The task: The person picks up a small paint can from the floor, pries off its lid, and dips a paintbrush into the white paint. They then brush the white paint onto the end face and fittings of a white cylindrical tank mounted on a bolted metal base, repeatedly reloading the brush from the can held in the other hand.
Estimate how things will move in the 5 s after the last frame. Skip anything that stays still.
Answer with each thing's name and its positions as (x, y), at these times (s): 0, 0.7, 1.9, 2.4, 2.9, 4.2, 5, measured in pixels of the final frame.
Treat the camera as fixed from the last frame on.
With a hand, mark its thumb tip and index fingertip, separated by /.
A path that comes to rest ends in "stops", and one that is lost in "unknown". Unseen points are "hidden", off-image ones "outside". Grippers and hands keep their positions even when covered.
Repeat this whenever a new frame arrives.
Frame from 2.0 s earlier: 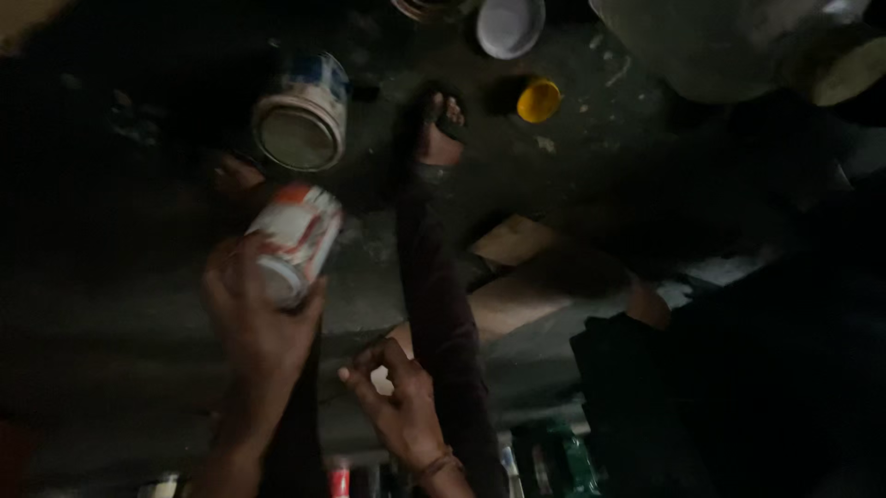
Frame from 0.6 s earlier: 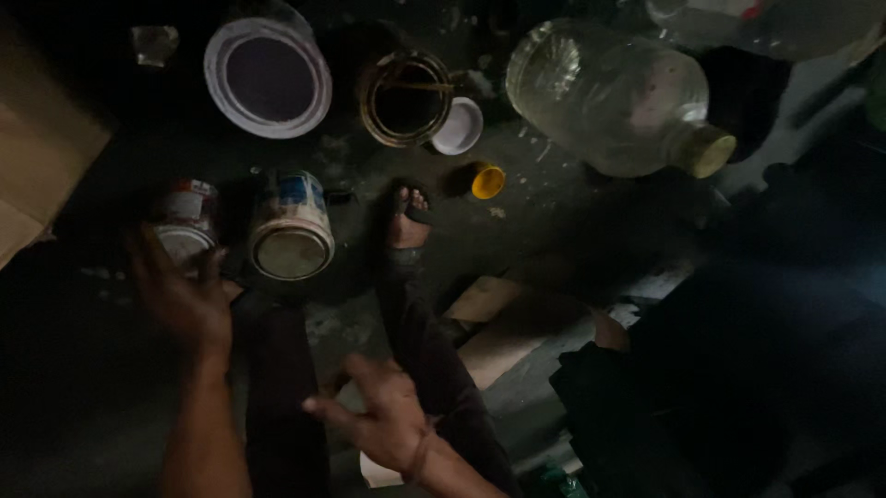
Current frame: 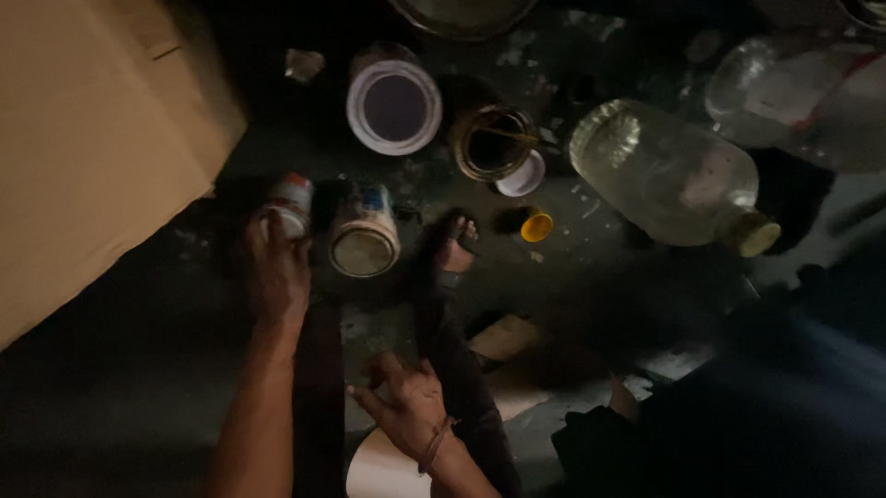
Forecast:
small orange and white paint can: (287, 208) (273, 219) (273, 219) (278, 225) (303, 230) (396, 285) (396, 285)
small round white can lid: (282, 221) (267, 232) (267, 232) (275, 231) hidden (383, 286) (383, 286)
paintbrush with black handle and green band: hidden hidden (247, 335) (198, 272) (235, 259) hidden (268, 111)
blue and white paint can with rusty lid: (364, 232) (364, 232) (364, 232) (356, 239) (376, 178) (385, 191) (385, 191)
left hand: (314, 214)/(287, 179) (465, 73)/outside (268, 329)/(283, 318) (299, 261)/(298, 187) (307, 271)/(317, 230) (374, 80)/(350, 32) (369, 77)/(353, 46)
right hand: (348, 397)/(367, 381) (341, 379)/(354, 367) (299, 409)/(324, 384) (334, 289)/(367, 211) (344, 222)/(406, 148) (413, 261)/(427, 257) (402, 252)/(413, 247)

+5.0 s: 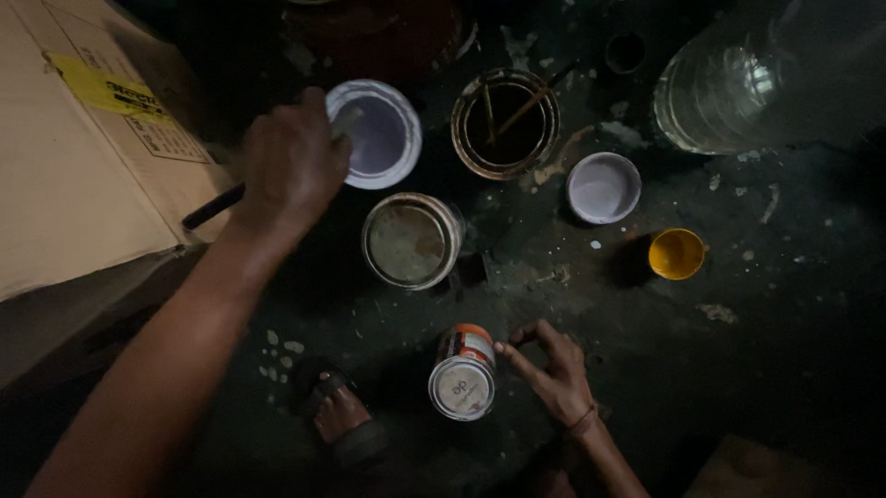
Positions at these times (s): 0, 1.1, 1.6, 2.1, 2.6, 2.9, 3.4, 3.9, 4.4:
small round white can lid: (461, 389) (461, 389) (461, 389) (461, 389) (470, 380) (482, 378) stops
paintbrush with black handle and green band: (270, 177) (516, 374) (444, 382) (389, 388) (389, 413) (417, 398) (411, 399) (417, 401) (423, 399)
small dark metal piece: (471, 270) (471, 270) (471, 270) hidden hidden hidden hidden hidden (522, 330)
left hand: (364, 120)/(334, 90) (449, 292)/(501, 310) (513, 470)/(554, 406) (407, 407)/(412, 370) (429, 435)/(452, 381) (465, 413)/(491, 347) (449, 385)/(476, 348) (456, 385)/(476, 353) (469, 417)/(496, 351)
right hand: (491, 341)/(507, 334) (533, 418)/(534, 376) (518, 444)/(509, 385) (506, 259)/(492, 215) (503, 267)/(478, 239) (494, 262)/(477, 211) (507, 266)/(471, 188) (490, 291)/(471, 212) (460, 332)/(479, 265)

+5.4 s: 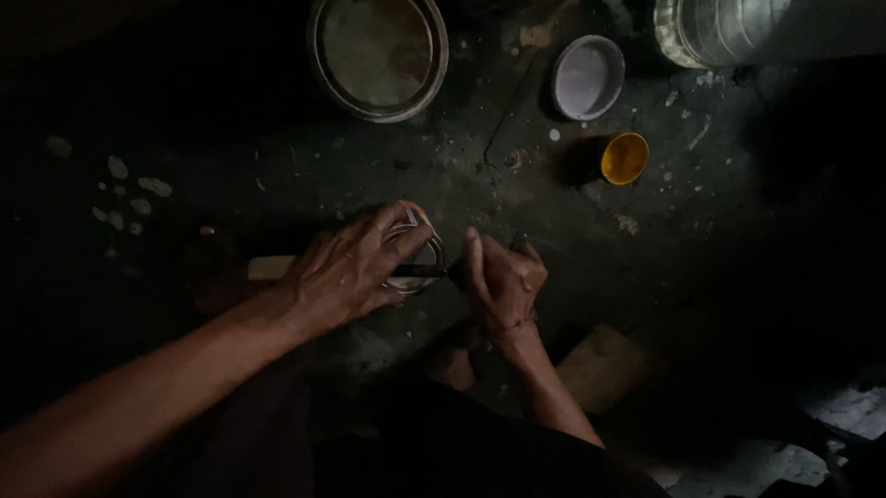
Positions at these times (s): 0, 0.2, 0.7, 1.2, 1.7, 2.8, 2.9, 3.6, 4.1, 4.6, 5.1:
small orange and white paint can: (411, 248) (411, 248) (405, 247) (406, 245) (412, 251) (431, 261) (434, 264) (492, 264) (387, 287) (366, 224) (306, 250)
small round white can lid: (414, 257) (416, 258) (413, 262) (411, 266) (409, 257) (406, 252) (403, 253) (412, 177) stops
paintbrush with black handle and green band: (346, 270) (346, 270) (337, 272) (343, 274) (343, 269) (344, 277) (349, 278) (318, 242) (259, 206) (186, 161) (357, 212)
small dark metal piece: (457, 270) hidden hidden hidden (445, 267) (460, 151) stops
left hand: (398, 299)/(433, 226) (399, 299)/(434, 227) (399, 298)/(431, 226) (409, 304)/(437, 225) (408, 299)/(447, 220) (416, 295)/(437, 227) (423, 299)/(440, 227) (401, 127)/(410, 153) (283, 184)/(289, 201) (183, 196)/(264, 177) (106, 207)/(216, 169)
right hand: (467, 230)/(469, 256) (453, 234)/(460, 252) (426, 222)/(452, 250) (440, 210)/(449, 242) (441, 189)/(445, 237) (371, 292)/(433, 183) (361, 290)/(419, 178) (414, 294)/(501, 190) (345, 359)/(415, 239) (306, 319)/(353, 190) (259, 327)/(221, 305)

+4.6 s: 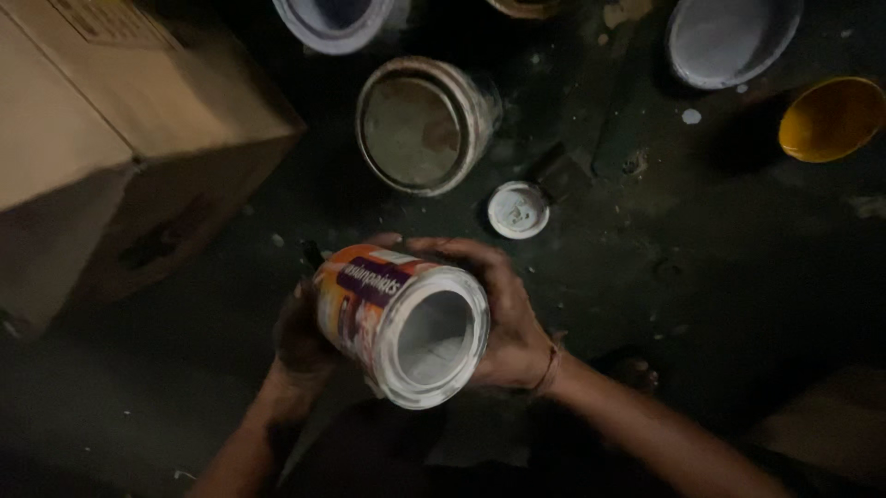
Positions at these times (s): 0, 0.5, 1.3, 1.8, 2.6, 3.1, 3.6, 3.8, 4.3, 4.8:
small orange and white paint can: (401, 325) (376, 340) (382, 305) outside hidden hidden hidden hidden hidden hidden
paintbrush with black handle and green band: (314, 257) (441, 277) (721, 320) hidden hidden hidden hidden hidden hidden hidden
left hand: (307, 293)/(381, 246) (269, 308)/(343, 252) (264, 282)/(352, 239) unknown
right hand: (417, 377)/(439, 253) (399, 371)/(375, 350) (648, 364)/(619, 324) unknown

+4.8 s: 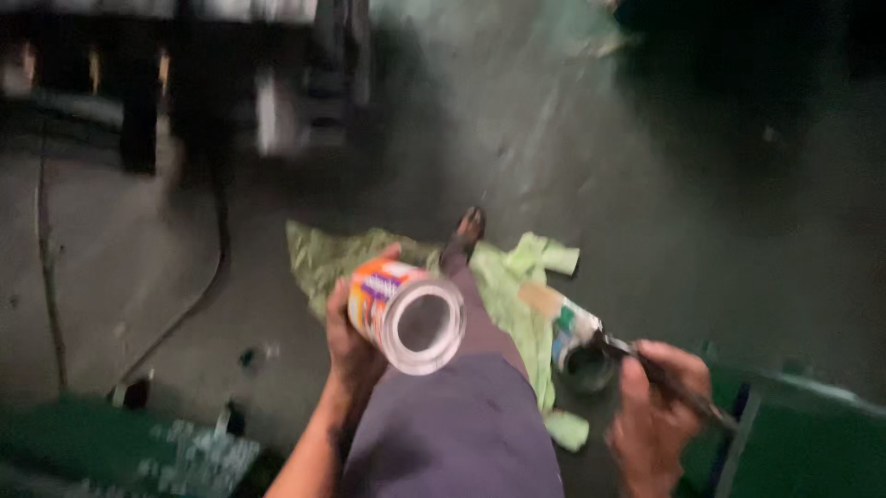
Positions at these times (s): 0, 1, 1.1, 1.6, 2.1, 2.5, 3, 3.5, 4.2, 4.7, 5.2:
small orange and white paint can: (406, 314) outside outside outside outside outside outside outside outside outside outside
paintbrush with black handle and green band: (616, 349) outside outside outside outside outside outside hidden hidden hidden hidden
left hand: (340, 278)/(393, 252) outside outside outside outside outside outside outside outside outside outside
right hand: (635, 365)/(656, 353) outside outside outside outside outside outside unknown

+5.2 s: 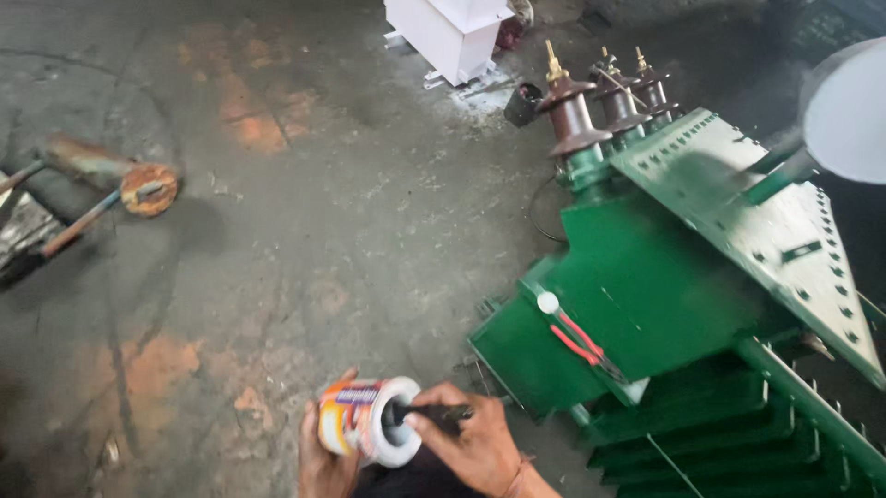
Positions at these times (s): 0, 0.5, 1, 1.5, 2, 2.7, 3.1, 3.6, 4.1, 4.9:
small orange and white paint can: (370, 419) (362, 150) (392, 7) outside outside outside outside outside outside outside
paintbrush with black handle and green band: (422, 411) (436, 137) outside outside outside outside outside outside outside outside
left hand: (307, 402)/(353, 374) (320, 128)/(354, 128) outside outside outside outside outside outside outside outside
right hand: (420, 421)/(429, 407) (453, 132)/(453, 135) outside outside outside outside outside outside outside outside

